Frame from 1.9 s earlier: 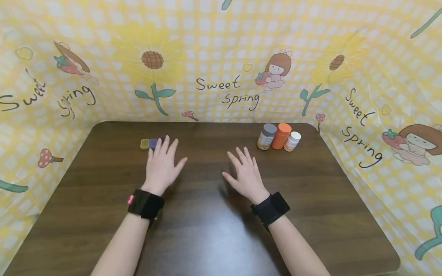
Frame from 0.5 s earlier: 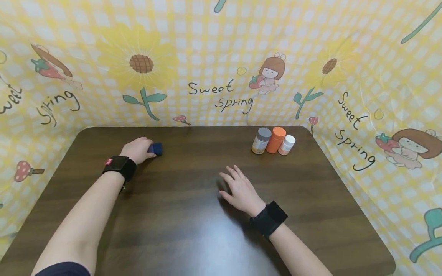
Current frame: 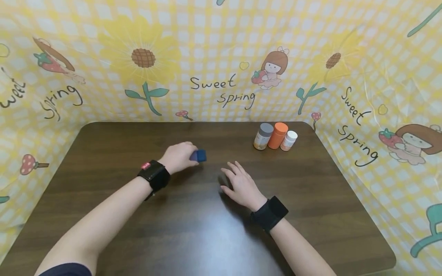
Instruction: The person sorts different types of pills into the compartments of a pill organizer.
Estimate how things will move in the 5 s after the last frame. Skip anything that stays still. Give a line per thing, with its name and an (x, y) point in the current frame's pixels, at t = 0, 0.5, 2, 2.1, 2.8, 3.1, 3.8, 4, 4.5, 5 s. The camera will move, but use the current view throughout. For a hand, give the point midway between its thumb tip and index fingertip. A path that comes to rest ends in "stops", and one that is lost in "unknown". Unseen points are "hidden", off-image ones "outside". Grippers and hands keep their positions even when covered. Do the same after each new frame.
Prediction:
three-color pill organizer: (196, 156) (218, 175) stops
left hand: (191, 158) (212, 177) (210, 180) (210, 180) (211, 179) (210, 180) (210, 179) (210, 179) (209, 178) (217, 185)
right hand: (215, 177) (220, 177) (213, 179) (213, 179) (214, 167) (214, 161) (213, 160) (214, 159) (230, 145) (253, 127)

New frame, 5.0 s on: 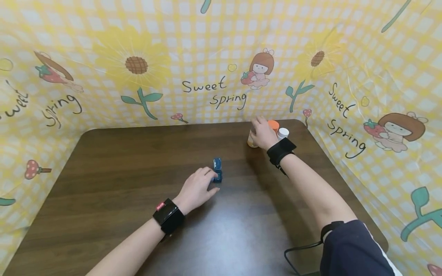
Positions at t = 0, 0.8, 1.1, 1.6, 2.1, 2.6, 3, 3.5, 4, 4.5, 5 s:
gray pill bottle: (252, 140) (251, 141) (244, 159) (218, 191) (217, 198) stops
gray bottle cap with orange inside: (257, 127) (255, 128) (246, 145) (219, 181) (217, 184) stops
left hand: (211, 182) (208, 191) (207, 185) (214, 190) (212, 191) (213, 191) (213, 193) stops
right hand: (244, 126) (242, 128) (235, 144) (208, 180) (204, 186) (206, 184) (207, 187) (206, 188) (211, 186) (203, 187) (210, 185)

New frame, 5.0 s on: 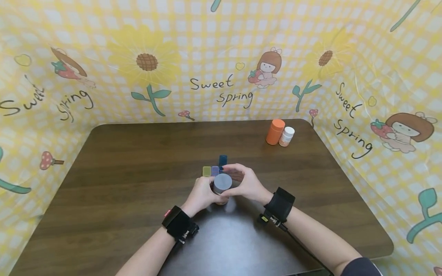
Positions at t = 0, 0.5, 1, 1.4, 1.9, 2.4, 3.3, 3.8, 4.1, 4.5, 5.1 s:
gray pill bottle: (222, 195) (222, 196) (222, 195) (223, 195) (221, 194) (222, 189) (223, 188) (222, 188) (223, 187) (225, 182) (233, 169)
gray bottle cap with orange inside: (222, 182) (223, 182) (225, 181) (224, 181) (223, 180) (226, 171) (258, 169) stops
left hand: (219, 192) (220, 191) (220, 191) (220, 190) (219, 191) (220, 190) (220, 190) (220, 190) (221, 189) (224, 182) (220, 171)
right hand: (216, 181) (216, 183) (209, 180) (215, 181) (213, 185) (216, 175) (248, 170) (249, 174) (239, 177) (220, 185) (225, 170)

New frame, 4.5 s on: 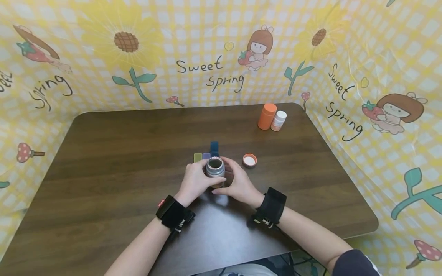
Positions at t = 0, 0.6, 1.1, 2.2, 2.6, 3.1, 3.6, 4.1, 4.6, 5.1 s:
gray pill bottle: (215, 170) (224, 157) (229, 149) (227, 151) (225, 151) (223, 150) stops
left hand: (215, 171) (210, 159) (201, 159) stops
right hand: (210, 173) (215, 158) (221, 150) (222, 149) (221, 149) (219, 148) (218, 148) (217, 146) stops

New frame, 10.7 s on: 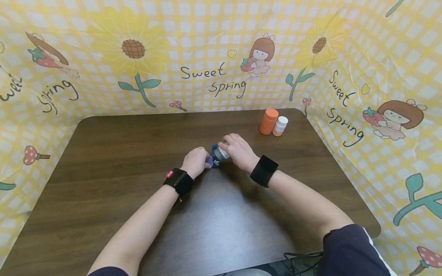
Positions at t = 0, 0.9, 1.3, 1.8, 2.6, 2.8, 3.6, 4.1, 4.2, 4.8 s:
gray pill bottle: (222, 153) (221, 153) (221, 155) (222, 149) (219, 153) (216, 163) (216, 175) stops
left hand: (204, 163) (204, 164) (204, 162) (203, 156) (209, 158) (210, 162) (212, 173) stops
right hand: (219, 148) (217, 149) (217, 149) (219, 145) (212, 155) (208, 164) (211, 174) (236, 161) (239, 162) (241, 165)

